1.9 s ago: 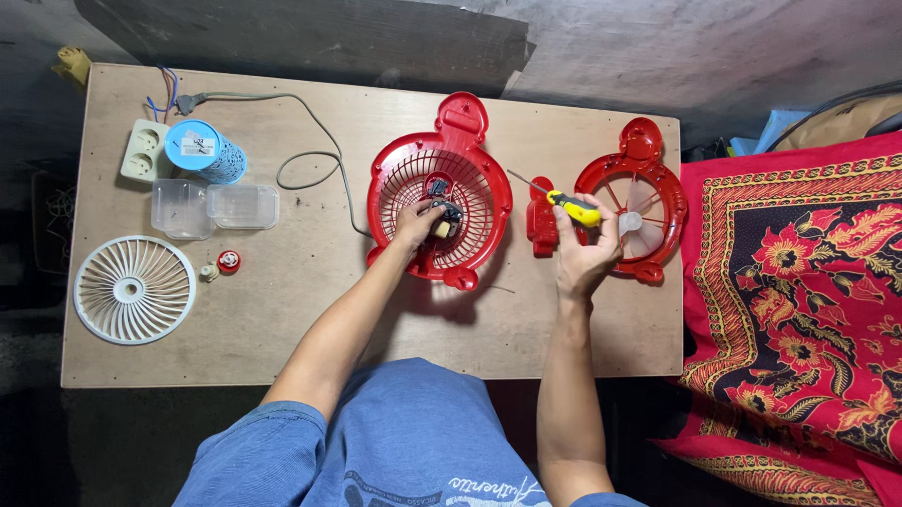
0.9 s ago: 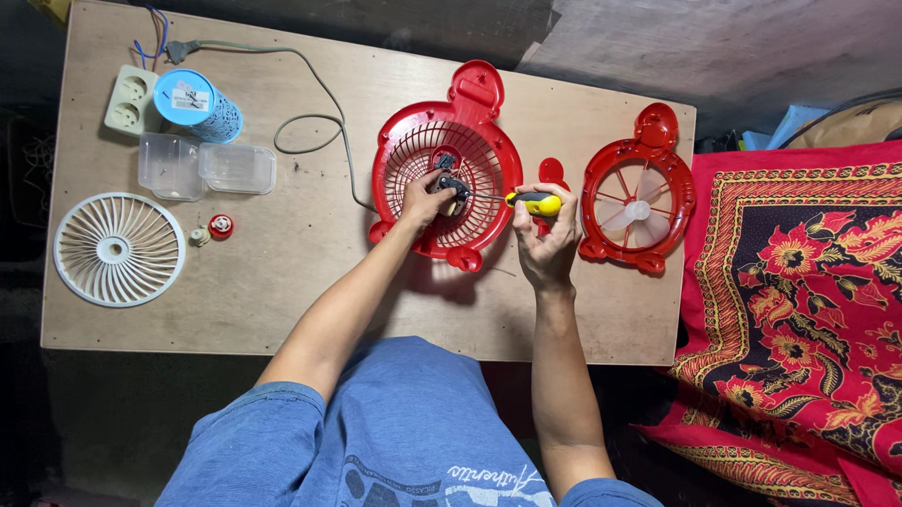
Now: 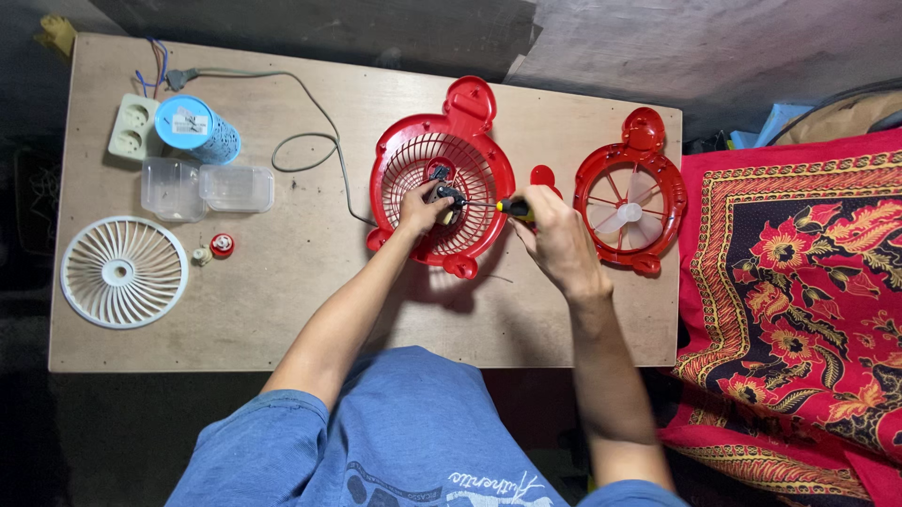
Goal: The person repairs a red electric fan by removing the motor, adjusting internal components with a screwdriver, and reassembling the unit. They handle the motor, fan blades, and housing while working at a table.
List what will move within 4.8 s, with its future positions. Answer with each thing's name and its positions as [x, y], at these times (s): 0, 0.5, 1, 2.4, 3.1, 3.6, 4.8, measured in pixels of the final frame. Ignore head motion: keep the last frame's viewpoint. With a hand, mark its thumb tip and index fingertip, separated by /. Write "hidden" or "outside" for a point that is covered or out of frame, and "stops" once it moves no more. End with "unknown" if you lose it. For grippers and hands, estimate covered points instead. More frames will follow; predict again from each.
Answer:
left hand: [450, 202]/[439, 182] [454, 204]/[438, 185] [457, 209]/[451, 184] [460, 205]/[460, 186] stops
right hand: [510, 218]/[516, 200] [513, 213]/[525, 201] [515, 225]/[512, 218] [510, 225]/[503, 215] [505, 228]/[496, 214] [504, 225]/[492, 207] [505, 224]/[500, 193]

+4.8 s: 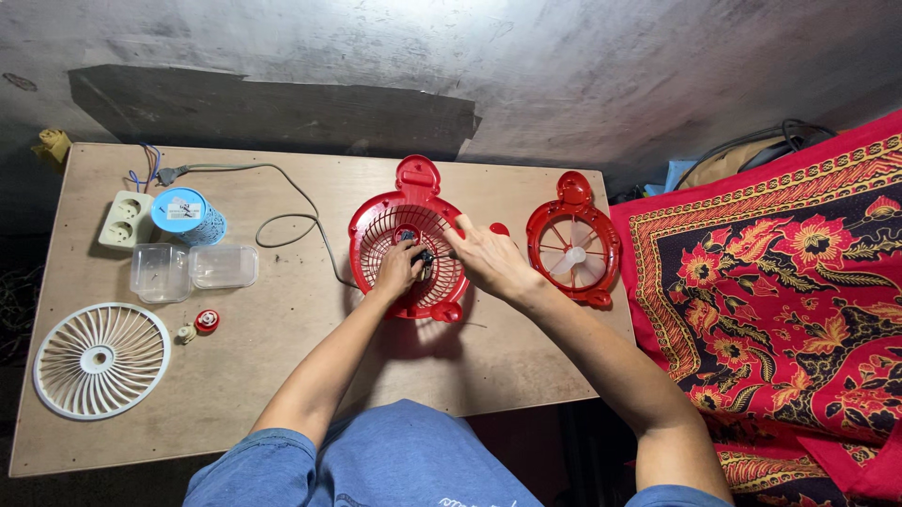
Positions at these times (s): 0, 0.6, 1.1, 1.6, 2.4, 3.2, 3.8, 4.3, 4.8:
yellow and black screwdriver: hidden [451, 257] [459, 259] hidden hidden [470, 250] [469, 254] stops
right hand: [464, 259]/[456, 234] [451, 258]/[463, 241] [471, 257]/[476, 252] [472, 263]/[467, 258] [478, 260]/[470, 251] [481, 261]/[479, 258] [479, 263]/[471, 253] [479, 263]/[481, 250] [474, 260]/[480, 256]

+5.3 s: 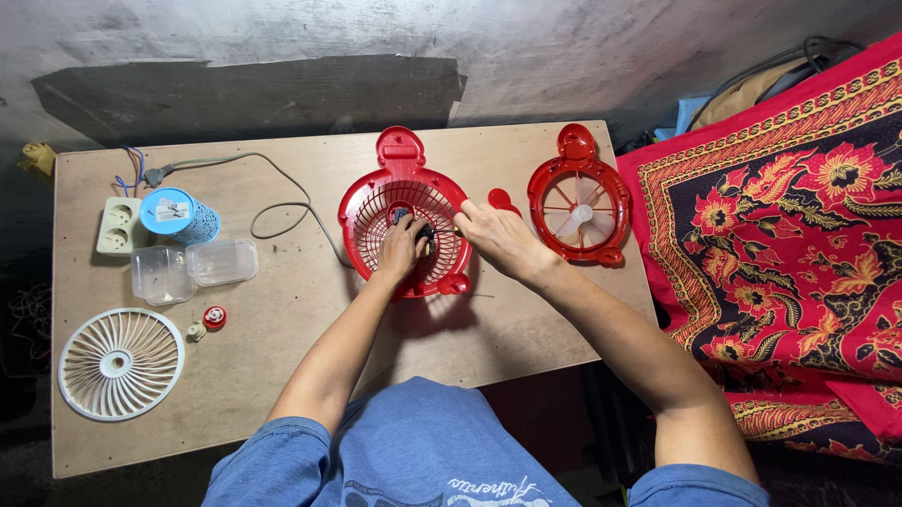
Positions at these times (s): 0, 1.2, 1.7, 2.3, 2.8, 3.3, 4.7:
yellow and black screwdriver: [459, 230] [468, 226] hidden hidden hidden hidden [447, 206]
left hand: [424, 239]/[424, 219] [426, 240]/[419, 221] [422, 242]/[416, 219] [416, 241]/[418, 229] [423, 242]/[417, 232] [429, 231]/[434, 223] [442, 222]/[439, 201]
right hand: [473, 234]/[472, 224] [489, 229]/[479, 216] [464, 234]/[463, 228] [427, 242]/[421, 231] [406, 218]/[425, 213] [435, 225]/[413, 211] [427, 212]/[445, 189]

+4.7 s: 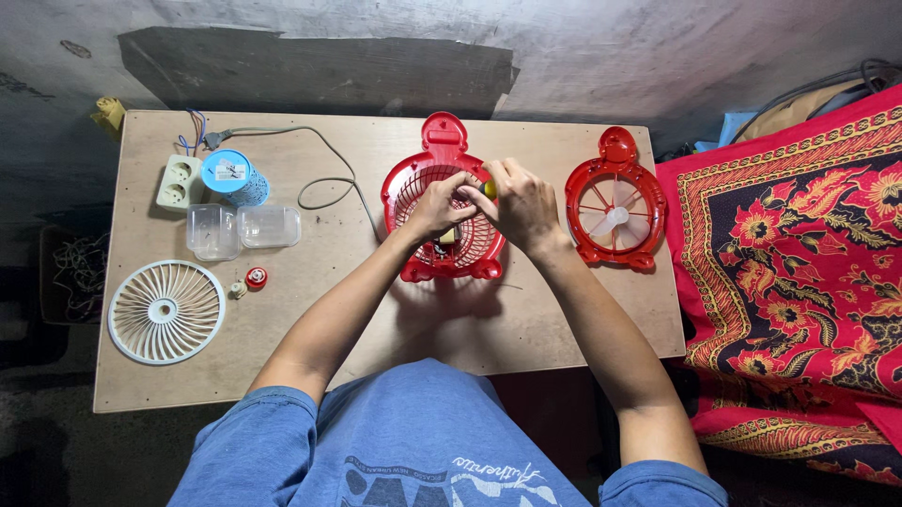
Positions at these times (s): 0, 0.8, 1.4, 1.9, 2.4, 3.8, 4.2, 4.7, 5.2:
yellow and black screwdriver: [488, 187] [491, 176] [528, 224] [512, 233] [498, 241] hidden hidden hidden hidden
small black fan motor: [448, 234] [448, 234] [448, 234] [443, 223] [436, 227] [433, 219] [433, 218] [431, 210] [436, 201]
left hand: [476, 207]/[475, 186] [474, 213]/[476, 193] [482, 190]/[486, 185] [449, 218]/[448, 185] [435, 243]/[425, 203] [422, 213]/[430, 206] [419, 204]/[429, 198] [415, 201]/[425, 198] [426, 209]/[430, 195]
right hand: [466, 192]/[487, 171] [495, 181]/[500, 150] [532, 232]/[536, 214] [508, 241]/[514, 233] [508, 229]/[514, 217] [446, 217]/[446, 204] [448, 217]/[444, 209] [447, 204]/[444, 197] [438, 203]/[442, 184]

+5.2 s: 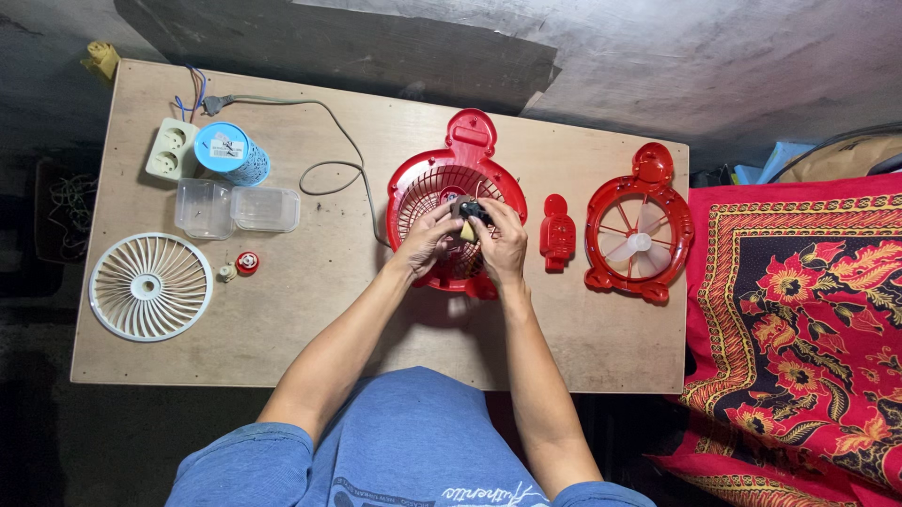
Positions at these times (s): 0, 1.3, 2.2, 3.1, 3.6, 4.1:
small black fan motor: [471, 217] [473, 209] [488, 221] [488, 211] [477, 209] [470, 209]
left hand: [458, 220]/[464, 202] [472, 215]/[465, 189] [480, 217]/[479, 201] [485, 244]/[480, 190] [484, 226]/[471, 183] [481, 224]/[468, 185]
right hand: [472, 219]/[480, 199] [487, 212]/[496, 189] [502, 219]/[496, 213] [491, 216]/[496, 199] [495, 215]/[494, 198] [487, 215]/[492, 197]

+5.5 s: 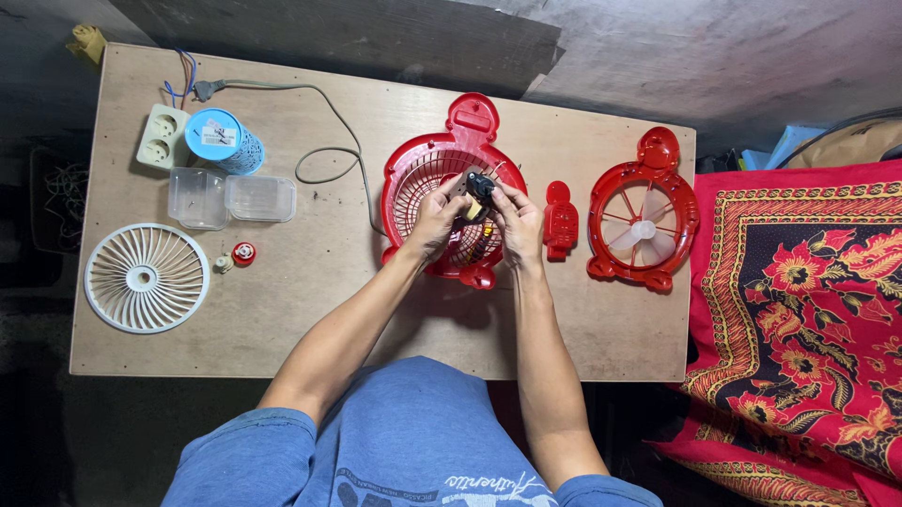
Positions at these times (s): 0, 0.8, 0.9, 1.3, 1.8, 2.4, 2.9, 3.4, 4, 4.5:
small black fan motor: [476, 194] [471, 197] [471, 198] [472, 193] [470, 188] [483, 195] [492, 196] [490, 203] [504, 215] [504, 211]
left hand: [467, 198]/[472, 174] [463, 184]/[474, 173] [464, 185]/[473, 173] [475, 200]/[468, 173] [479, 201]/[470, 163] [493, 215]/[479, 164] [496, 216]/[489, 168] [499, 226]/[484, 178] [490, 215]/[499, 192] [491, 221]/[505, 195]
right hand: [498, 194]/[493, 184] [488, 196]/[487, 183] [489, 197]/[487, 185] [492, 205]/[509, 171] [487, 200]/[492, 184] [502, 202]/[509, 178] [507, 204]/[517, 179] [506, 207]/[513, 183] [521, 208]/[518, 188] [524, 206]/[512, 186]

